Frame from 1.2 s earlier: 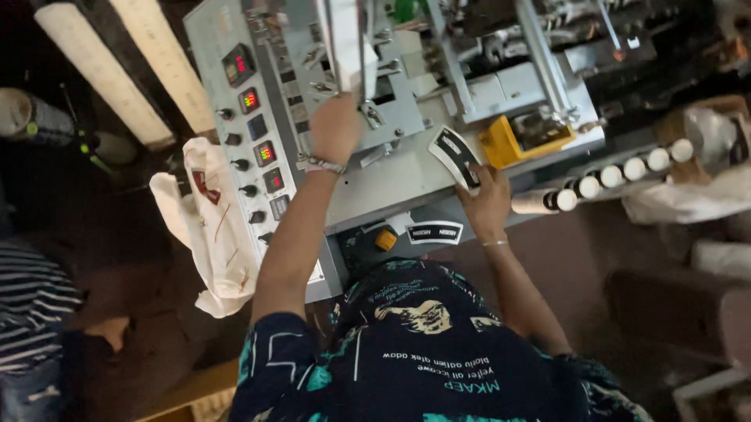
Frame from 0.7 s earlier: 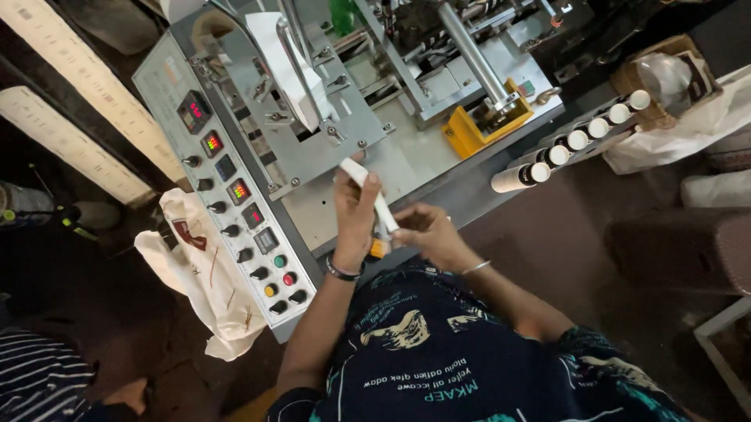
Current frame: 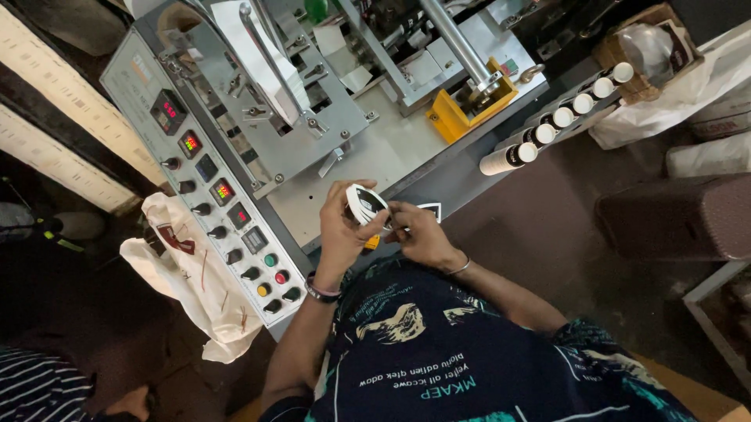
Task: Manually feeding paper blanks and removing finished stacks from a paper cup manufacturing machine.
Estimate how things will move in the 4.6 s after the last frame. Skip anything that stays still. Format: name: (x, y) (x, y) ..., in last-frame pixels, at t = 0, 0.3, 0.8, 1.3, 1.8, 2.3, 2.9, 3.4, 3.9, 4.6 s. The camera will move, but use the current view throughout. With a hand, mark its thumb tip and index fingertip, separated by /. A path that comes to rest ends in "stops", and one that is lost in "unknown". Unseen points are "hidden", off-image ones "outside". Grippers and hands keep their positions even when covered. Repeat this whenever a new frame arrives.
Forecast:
stack of black-and-white paper cup blanks: (368, 207) (366, 208) (300, 223) (328, 210) (336, 198) (345, 200) (350, 203) (350, 136) hidden hidden
left hand: (387, 211)/(374, 185) (375, 195)/(373, 196) (295, 206)/(287, 196) (321, 194)/(324, 193) (324, 215)/(295, 192) (323, 220)/(316, 197) (326, 213)/(317, 200) (291, 227)/(274, 210) (301, 269)/(299, 263) (207, 88)/(201, 75)
right hand: (397, 234)/(401, 234) (397, 231)/(407, 233) (356, 224)/(344, 201) (364, 232)/(374, 219) (361, 201)/(360, 174) (370, 193)/(364, 174) (380, 200)/(378, 188) (386, 122)/(396, 111) (323, 91)/(313, 81) (445, 217)/(440, 209)

